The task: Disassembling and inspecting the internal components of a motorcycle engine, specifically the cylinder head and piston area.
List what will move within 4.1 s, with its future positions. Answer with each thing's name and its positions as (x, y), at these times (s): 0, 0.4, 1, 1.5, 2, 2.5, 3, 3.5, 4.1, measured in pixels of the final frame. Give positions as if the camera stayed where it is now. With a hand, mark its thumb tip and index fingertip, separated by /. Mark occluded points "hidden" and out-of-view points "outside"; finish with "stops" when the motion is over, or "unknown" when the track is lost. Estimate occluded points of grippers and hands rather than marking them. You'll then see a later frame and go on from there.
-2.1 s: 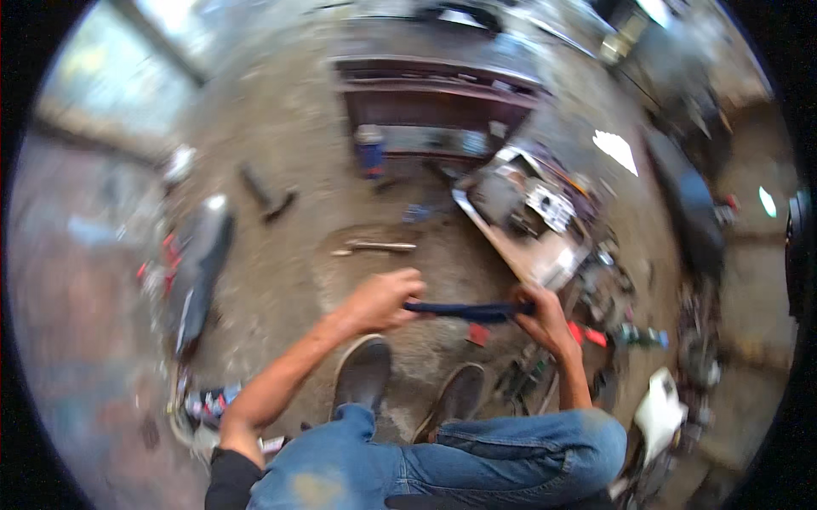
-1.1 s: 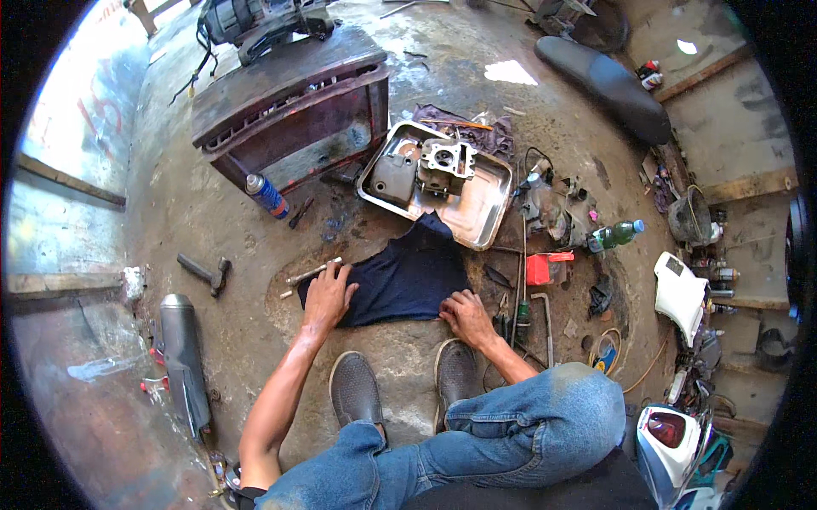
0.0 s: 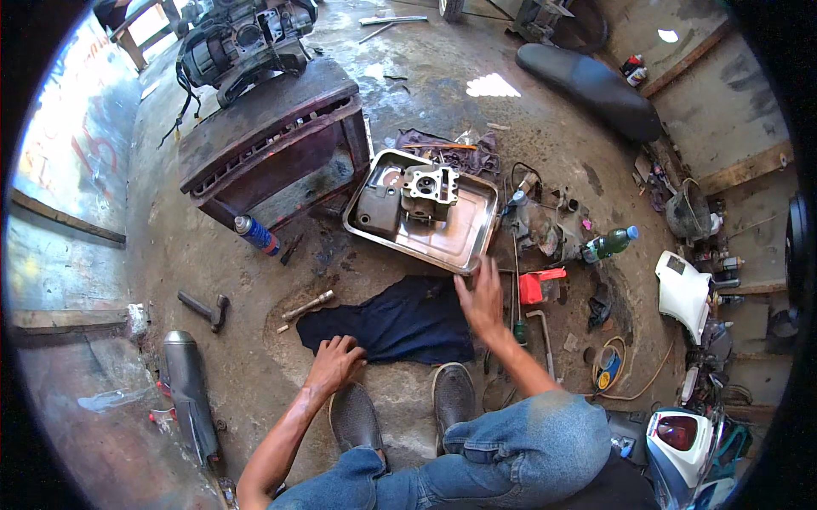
metal cylinder head: (429, 194) (429, 194) (430, 175) (456, 282) (414, 355) (413, 361) (412, 367) (417, 364) (436, 362)
left hand: (363, 365)/(362, 353) (355, 360)/(354, 350) (334, 364)/(333, 359) (366, 348)/(359, 329) (371, 378)/(367, 364) (367, 382)/(364, 375) (372, 390)/(369, 388) (374, 385)/(374, 379) (402, 405)/(407, 391)
right hand: (457, 279)/(474, 257) (414, 214)/(421, 156) (424, 199)/(431, 146) (492, 274)/(439, 272) unknown

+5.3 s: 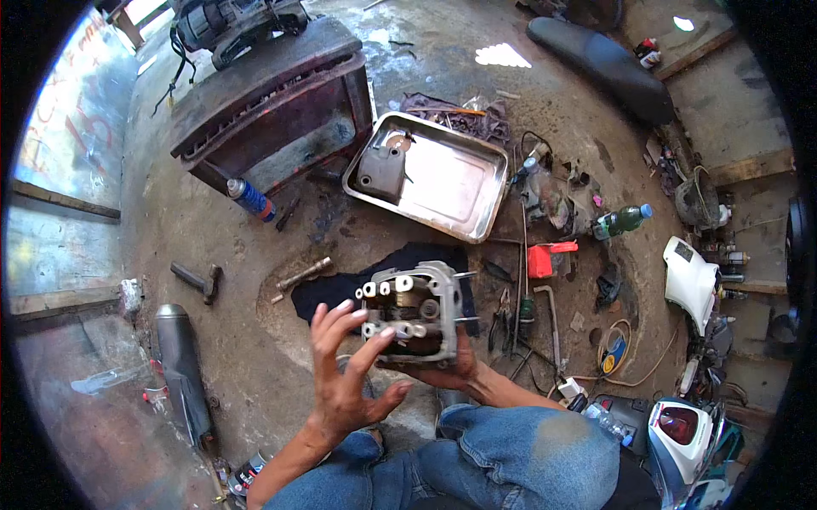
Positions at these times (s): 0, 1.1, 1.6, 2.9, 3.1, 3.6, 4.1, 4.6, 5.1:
metal cylinder head: (411, 314) (398, 305) (399, 303) (378, 303) (383, 301) (371, 303) stops
grey valve cover: (380, 172) (380, 172) (376, 173) (462, 179) stops
steel engine valve: hidden hidden hidden hidden hidden (389, 316) (381, 306) (375, 304) (384, 310)
left hand: (410, 374)/(387, 326) (395, 319)/(382, 296) (396, 318)/(384, 294) (369, 303)/(360, 280) (371, 300)/(363, 279) (353, 296)/(349, 279) (346, 288)/(344, 273) (344, 288)/(341, 273) (353, 297)/(346, 278)
right hand: (457, 308)/(394, 299) (391, 213)/(399, 159) (381, 199)/(385, 146) (410, 174)/(414, 160) (432, 207)/(432, 200) (400, 323)/(393, 316) (388, 311)/(384, 306) (383, 312)/(379, 307) (384, 316)/(386, 312)

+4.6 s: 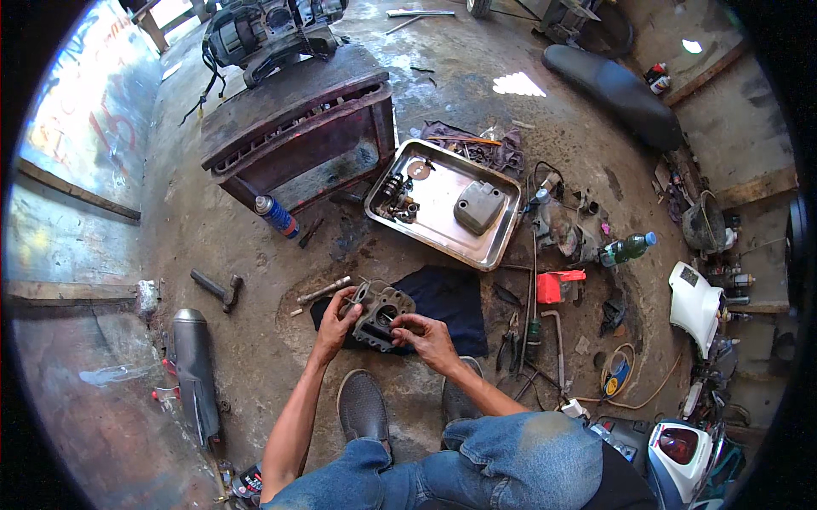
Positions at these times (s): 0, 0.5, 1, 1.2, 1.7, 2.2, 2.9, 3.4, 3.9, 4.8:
steel engine valve: (389, 321) (398, 328) (393, 330) (391, 330) (386, 331) (395, 324) (405, 335) (412, 343) (405, 329) (397, 327)
left hand: (360, 305)/(358, 290) (369, 314)/(363, 295) (379, 306)/(369, 297) (378, 307)/(365, 297) stops
right hand: (397, 329)/(393, 325) (398, 334)/(400, 330) (395, 331)/(406, 321) (396, 331)/(405, 322) (394, 331)/(401, 326) (396, 330)/(403, 324) (391, 328)/(400, 320) (426, 355)/(431, 346) (411, 342)/(415, 332) (402, 335)/(406, 332)

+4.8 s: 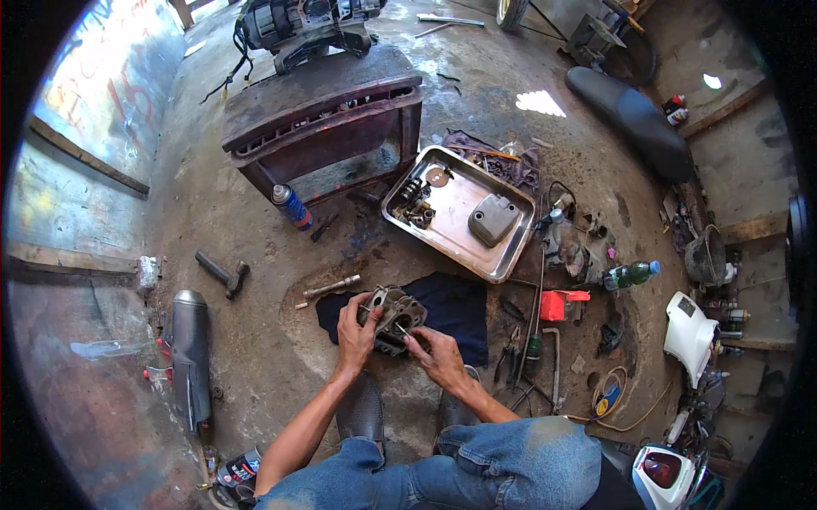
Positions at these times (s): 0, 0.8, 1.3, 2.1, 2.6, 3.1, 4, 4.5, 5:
metal cylinder head: (394, 320) (395, 320) (394, 321) (393, 320) (394, 320) (395, 320) (392, 323) (399, 325) (417, 296)
steel engine valve: (402, 330) (405, 329) (404, 327) hidden hidden (445, 340) (463, 247) stops
left hand: (380, 307)/(369, 297) (380, 307)/(369, 297) (380, 308)/(368, 297) (379, 307)/(368, 298) (379, 307)/(369, 298) (383, 308)/(366, 295) (434, 325)/(406, 313) (418, 307)/(396, 296) (391, 268)/(385, 274)
right hand: (407, 339)/(410, 336) (411, 339)/(412, 338) (410, 337)/(413, 334) (398, 330)/(409, 319) (399, 330)/(408, 321) (453, 355)/(458, 348) (468, 242)/(470, 232) (441, 187)/(432, 180) (480, 215)/(480, 212)

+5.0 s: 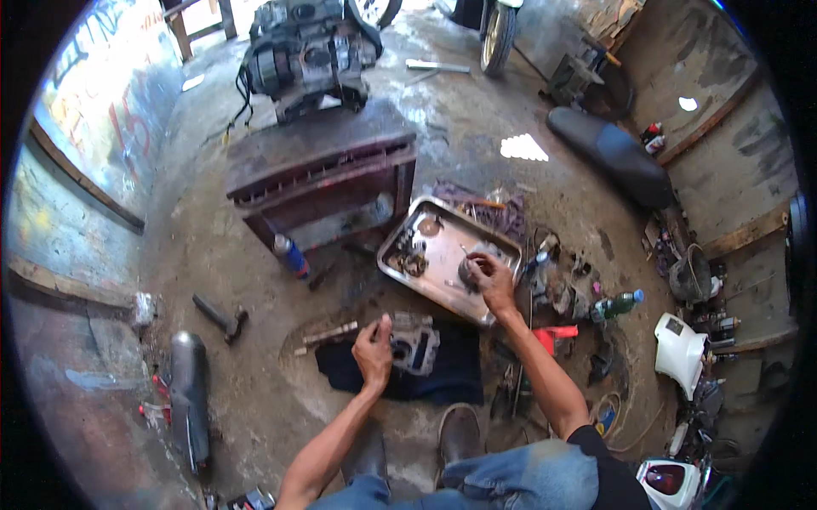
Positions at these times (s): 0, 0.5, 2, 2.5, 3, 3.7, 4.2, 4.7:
metal cylinder head: (410, 344) (392, 349) (389, 344) (391, 349) (398, 356) stops
steel engine valve: (467, 255) (436, 362) (389, 352) (384, 357) (389, 363) (396, 370) (393, 368) (396, 376)
left hand: (384, 319)/(378, 323) (361, 333)/(362, 330) (378, 303)/(375, 310) (383, 308)/(377, 316) (393, 320)/(383, 324) stops
right hand: (467, 265)/(467, 262) (448, 368)/(439, 369) (394, 361)/(395, 350) (389, 362)/(394, 355) (398, 370)/(401, 363) (399, 380)/(403, 370) stops

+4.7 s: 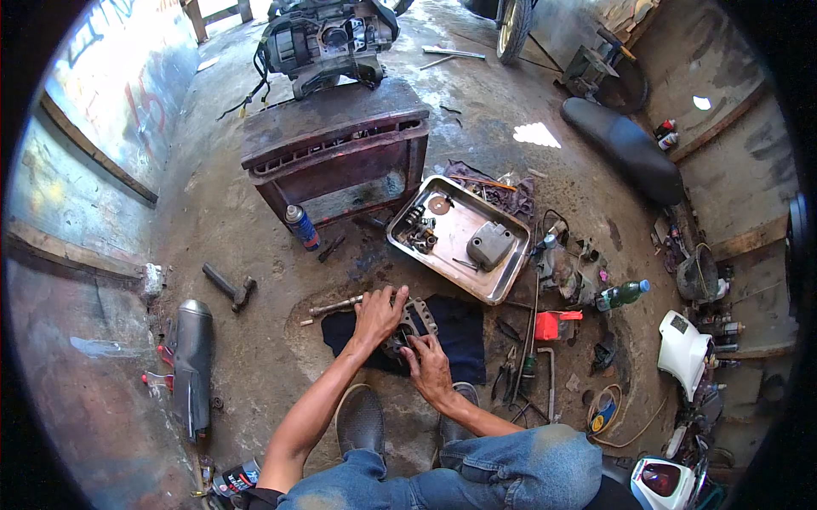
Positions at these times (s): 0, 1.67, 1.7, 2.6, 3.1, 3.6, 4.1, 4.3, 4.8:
steel engine valve: (403, 347) (402, 340) (401, 340) hidden hidden (411, 351) (451, 331) (421, 337) (405, 322)
right hand: (405, 350)/(410, 338) (404, 346)/(412, 343) (404, 345)/(412, 342) (398, 341)/(408, 340) (402, 343)/(410, 339) (415, 359)/(422, 357) (464, 343)/(466, 344) (432, 339)/(436, 337) (418, 330)/(422, 324)

